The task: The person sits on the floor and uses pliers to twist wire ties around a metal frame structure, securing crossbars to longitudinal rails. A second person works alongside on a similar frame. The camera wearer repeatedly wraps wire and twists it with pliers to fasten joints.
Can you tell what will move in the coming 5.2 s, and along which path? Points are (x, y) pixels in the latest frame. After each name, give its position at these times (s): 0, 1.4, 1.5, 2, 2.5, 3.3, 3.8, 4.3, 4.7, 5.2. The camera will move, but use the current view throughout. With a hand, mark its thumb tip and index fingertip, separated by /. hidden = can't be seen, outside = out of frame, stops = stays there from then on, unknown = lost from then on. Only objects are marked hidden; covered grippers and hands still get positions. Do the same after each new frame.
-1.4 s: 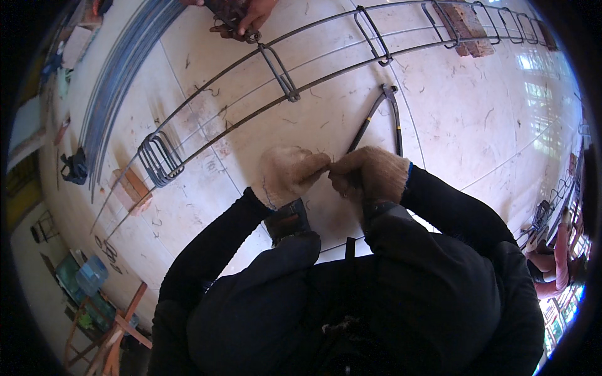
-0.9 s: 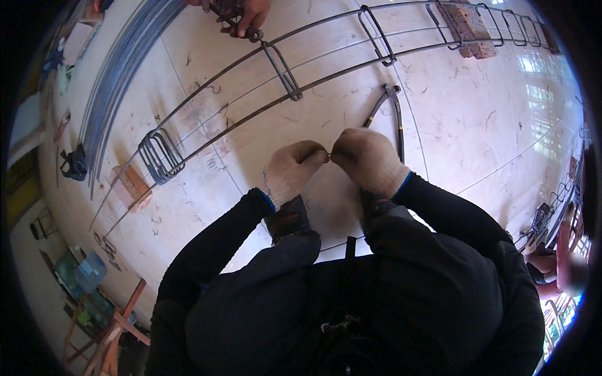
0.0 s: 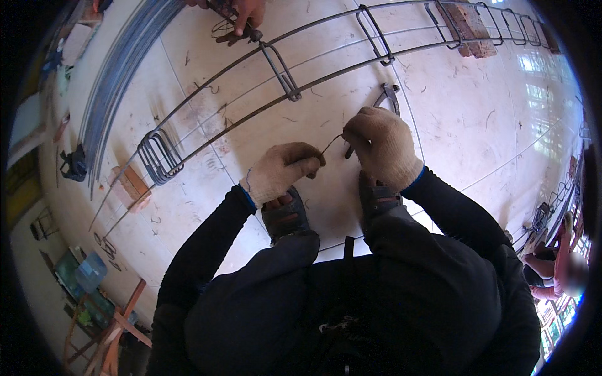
short piece of tie wire: (331, 143) (334, 154) (336, 151) (339, 152) (304, 155) (286, 149) (278, 151) (299, 137) (292, 159) hidden
rectangular steel stirrup: hidden hidden hidden hidden hidden (169, 149) (195, 127) (204, 121) (206, 119) (201, 122)
left hand: (311, 161)/(316, 161) (314, 174)/(317, 163) (316, 174)/(318, 159) (326, 170)/(329, 161) (314, 173)/(316, 165) (167, 154)/(160, 160) (194, 130)/(194, 134) (203, 124)/(204, 123) (205, 121)/(207, 117) (206, 121)/(208, 120)
right hand: (352, 136)/(349, 133) (353, 150)/(347, 149) (357, 144)/(353, 143) (349, 152)/(350, 148) (333, 156)/(333, 159) (308, 171)/(312, 172) (299, 173)/(303, 172) (315, 164)/(318, 165) (313, 181)/(319, 177) (230, 158)/(246, 92)

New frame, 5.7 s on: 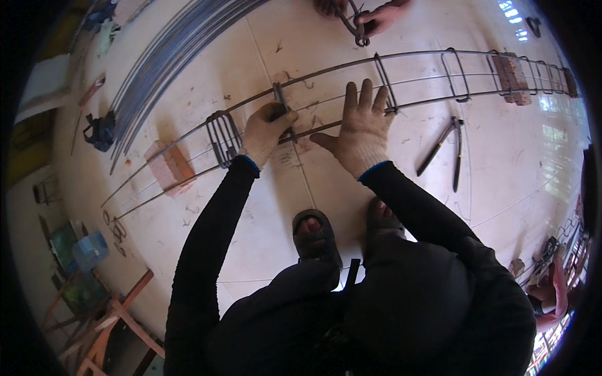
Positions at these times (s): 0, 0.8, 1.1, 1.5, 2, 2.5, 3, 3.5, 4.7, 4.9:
short piece of tie wire: hidden hidden (327, 168) (327, 168) (327, 168) (338, 160) (314, 145) (312, 137) (308, 148) (305, 147)
left hand: (293, 114)/(288, 114) (300, 112)/(296, 114) (306, 112)/(307, 112) (306, 110)/(307, 115) (303, 111)/(302, 113) (295, 109)/(287, 105) (287, 111)/(278, 104) (301, 124)/(297, 111) (299, 139)/(300, 127) (298, 138)/(302, 125)
right hand: (319, 136)/(356, 84) (317, 133)/(351, 84) (320, 133)/(353, 83) (322, 135)/(352, 85) (357, 159)/(367, 147) (351, 167)/(352, 168) (323, 143)/(325, 139) (317, 132)/(320, 129) (311, 148)/(303, 151) (306, 149)/(301, 151)

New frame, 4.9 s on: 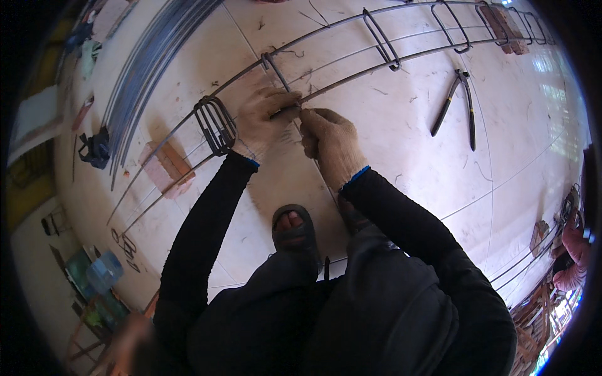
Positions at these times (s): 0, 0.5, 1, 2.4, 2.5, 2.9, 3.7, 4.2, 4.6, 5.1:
short piece of tie wire: (300, 105) (297, 106) (292, 98) (289, 101) (288, 102) (293, 122) (293, 108) (295, 110) (293, 110) (302, 108)
left hand: (294, 110)/(297, 95) (294, 108)/(297, 96) (288, 104)/(290, 96) (282, 98)/(286, 100) (284, 101)/(290, 105) (282, 111)/(289, 115) (284, 105)/(282, 116) (286, 113)/(287, 100) (288, 114)/(292, 100) (292, 112)/(292, 107)
right hand: (304, 118)/(300, 123) (322, 103)/(323, 98) (302, 100)/(302, 94) (298, 110)/(299, 101) (297, 110)/(299, 102) (302, 119)/(311, 112) (291, 110)/(289, 117) (298, 117)/(301, 130) (294, 116)/(289, 127) (306, 111)/(306, 114)

